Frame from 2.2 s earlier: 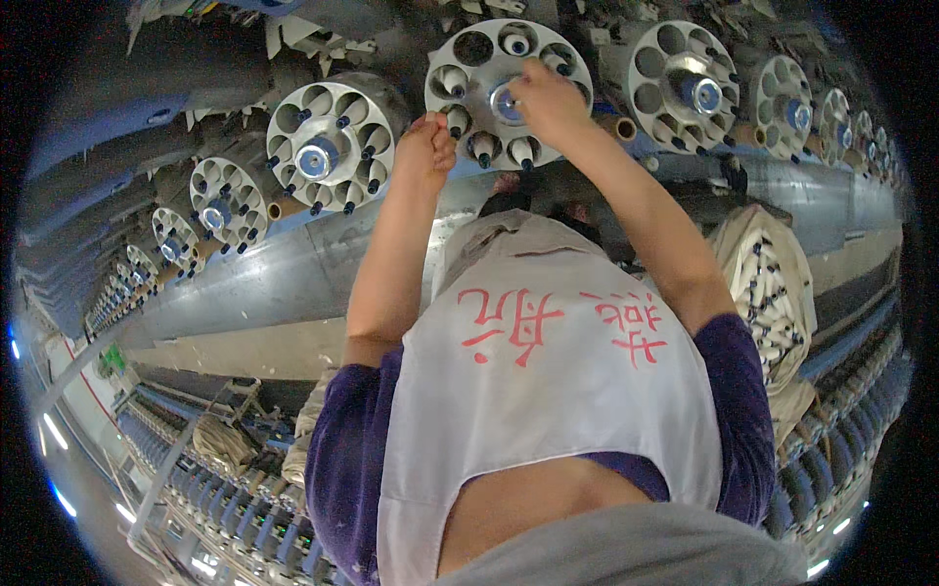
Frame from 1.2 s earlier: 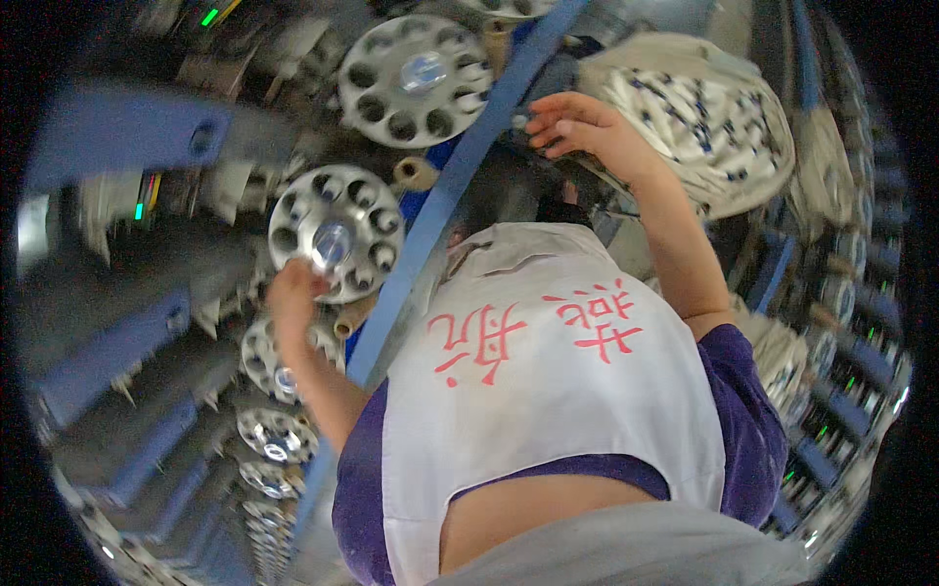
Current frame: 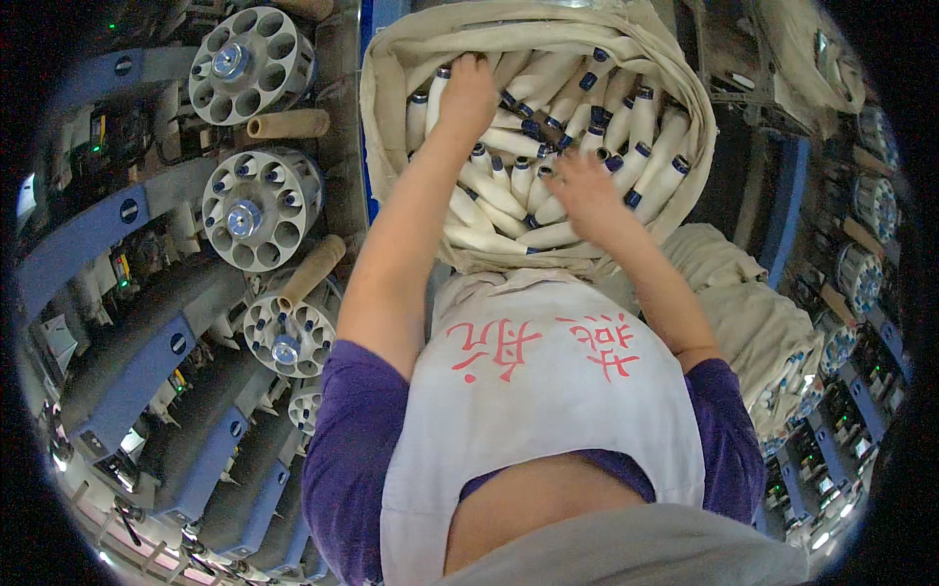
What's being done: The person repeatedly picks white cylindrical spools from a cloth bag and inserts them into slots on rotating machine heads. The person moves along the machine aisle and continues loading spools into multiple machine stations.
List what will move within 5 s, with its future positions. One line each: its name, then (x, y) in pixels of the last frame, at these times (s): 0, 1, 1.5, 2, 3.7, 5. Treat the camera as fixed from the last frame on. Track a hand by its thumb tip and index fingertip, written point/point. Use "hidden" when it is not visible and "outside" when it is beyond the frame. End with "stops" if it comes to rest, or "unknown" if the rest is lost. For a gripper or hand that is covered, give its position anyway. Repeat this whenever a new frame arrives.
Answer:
bunch of white yarn spools: hidden (408, 280) (319, 349) (303, 335) (304, 351) (346, 418)
left hand: (492, 88)/(484, 62) (325, 265)/(350, 240) (265, 370)/(271, 338) (259, 340)/(270, 315) (278, 416)/(271, 386) (321, 414)/(323, 399)
right hand: (576, 206)/(557, 187) (473, 55)/(420, 90) (325, 306)/(354, 302) (294, 321)/(295, 301) outside (267, 411)/(267, 405)

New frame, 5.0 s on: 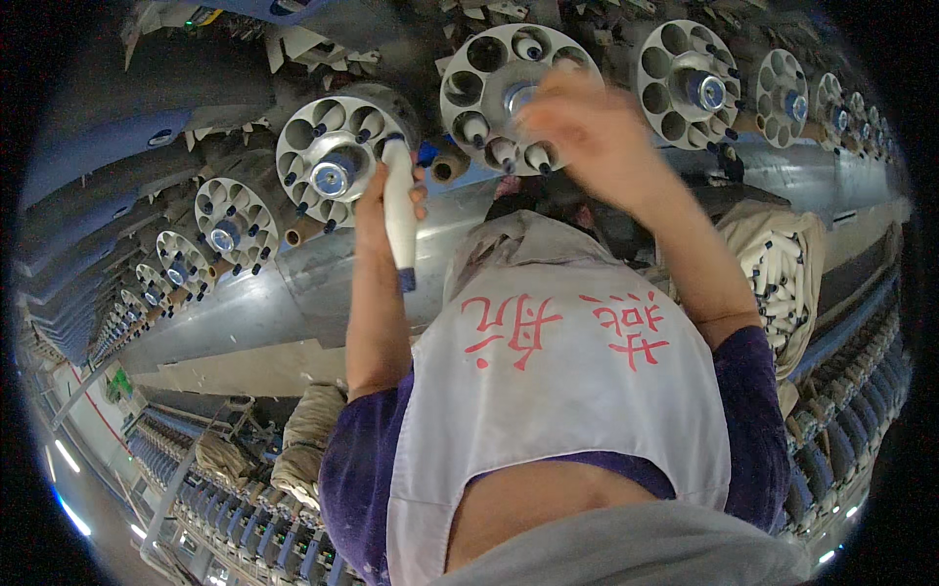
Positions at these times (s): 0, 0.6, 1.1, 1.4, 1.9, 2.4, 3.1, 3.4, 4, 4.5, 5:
bunch of white yarn spools: hidden hidden hidden (743, 233) (764, 223) (793, 230) (788, 249) (783, 263) (814, 274) (793, 225) (787, 223)
left hand: (376, 163)/(411, 159) (530, 137)/(520, 154) (771, 212)/(775, 198) (744, 250)/(738, 219) (761, 239)/(760, 215) (785, 233)/(794, 218) (795, 244)/(799, 230) (797, 249)/(794, 230) (830, 249)/(824, 242) (806, 177)/(801, 174) (807, 192)/(798, 178)
right hand: (530, 114)/(524, 106) (724, 174)/(729, 164) (756, 302)/(758, 296) (732, 296)/(740, 281) (760, 283)/(766, 281) (753, 278)/(758, 272) (755, 259)/(759, 254) (749, 251)/(758, 248) (836, 266)/(836, 254) (798, 253)/(783, 256) (840, 309)/(841, 313)

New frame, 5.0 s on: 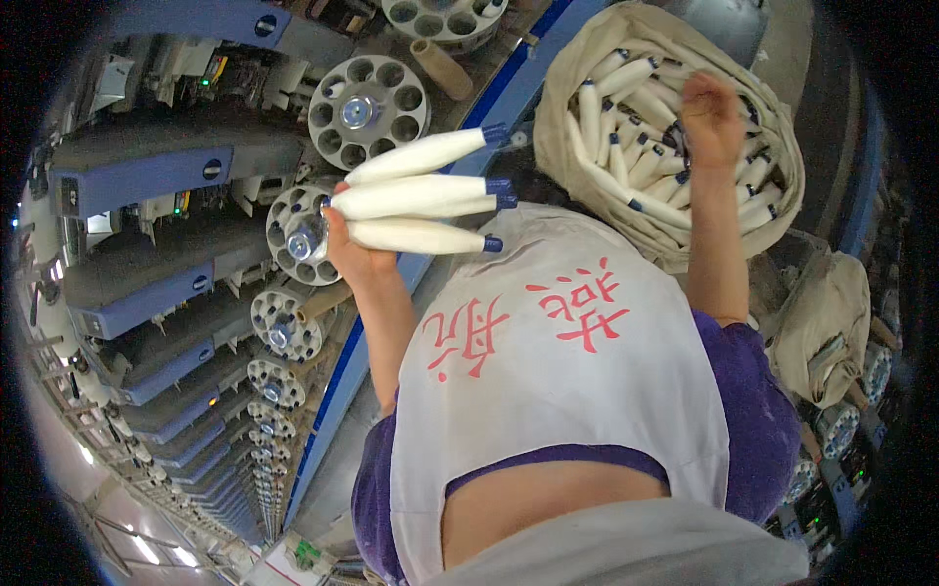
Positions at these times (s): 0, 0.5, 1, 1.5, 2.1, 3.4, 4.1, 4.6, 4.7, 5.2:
bunch of white yarn spools: (418, 195) (435, 183) (438, 173) (458, 177) (428, 163) (448, 165) (450, 174) (449, 118) stops
left hand: (322, 212)/(343, 183) (341, 173)/(365, 154) (328, 173)/(353, 149) (352, 179)/(375, 161) (326, 176)/(347, 152) (347, 147)/(371, 130) (379, 152)/(390, 148) (382, 112)/(431, 102) (291, 125)/(338, 79) (339, 263)/(352, 255)
right hand: (723, 77)/(721, 84) (487, 186)/(497, 186) (554, 98)/(534, 105) (549, 166)/(552, 192) (528, 140)/(525, 142) (520, 90)/(493, 85) (423, 161)/(417, 157) (434, 147)/(449, 140) (415, 115)/(425, 107) (375, 101)/(362, 93)

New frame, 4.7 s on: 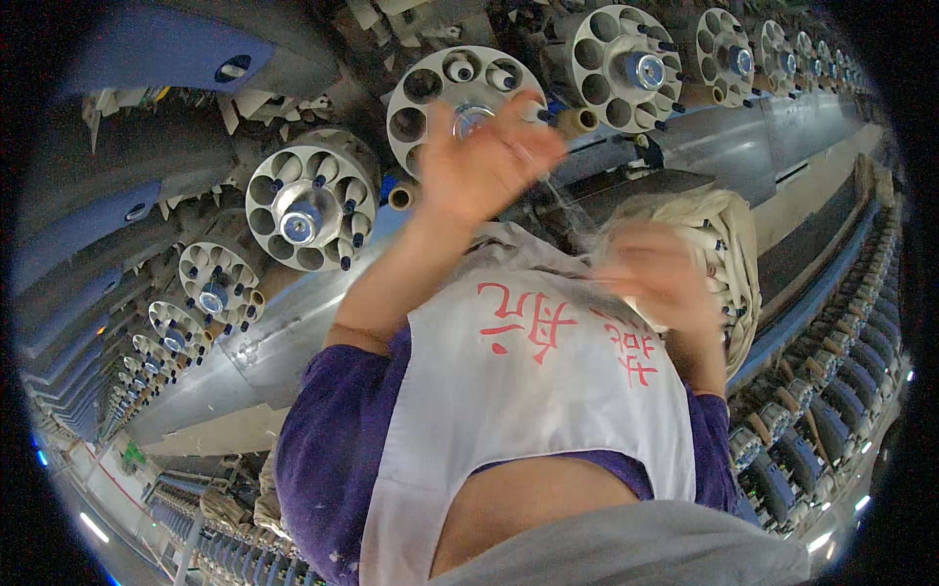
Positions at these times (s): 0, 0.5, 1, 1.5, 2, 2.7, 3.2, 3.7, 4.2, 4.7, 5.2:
left hand: (427, 104)/(530, 104) (359, 284)/(364, 266) (371, 380)/(373, 360) (318, 464)/(317, 458) (267, 459)/(267, 455) (96, 389)/(82, 394) unknown
right hand: (621, 289)/(623, 275) (489, 109)/(484, 90) (504, 54)/(522, 41) (266, 385)/(269, 367) (186, 330)/(175, 323) (195, 315)/(198, 313) (200, 313)/(201, 311) (195, 313)/(193, 312) (215, 355)/(204, 351) (386, 428)/(386, 423) (473, 459)/(471, 456)

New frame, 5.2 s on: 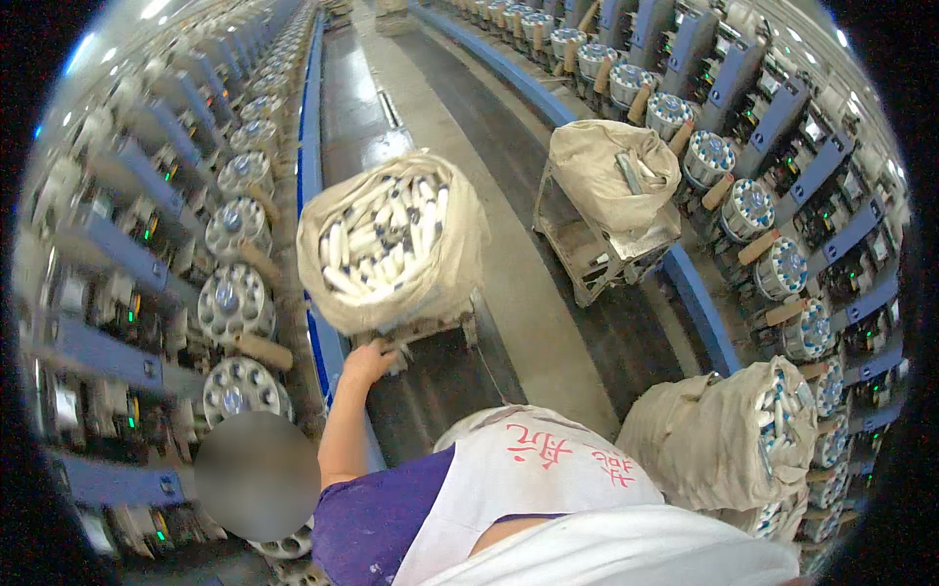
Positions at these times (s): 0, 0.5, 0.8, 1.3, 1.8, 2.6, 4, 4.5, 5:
cloth bag of spools on a cart: (390, 242) (397, 230) (399, 223) (374, 218) (374, 218) (374, 218) hidden hidden hidden
left hand: (392, 362)/(381, 348) (448, 229)/(418, 220) (438, 247)/(417, 234) (372, 159)/(369, 156) (400, 153)/(390, 149) (276, 126)/(273, 123) (196, 146)/(189, 141) (195, 147)/(187, 142) (236, 136)/(233, 139)
right hand: (642, 452)/(643, 453) (658, 349)/(661, 351) (629, 162)/(629, 159) (583, 184)/(585, 179) (534, 142)/(536, 144) (404, 102)/(404, 104) unknown

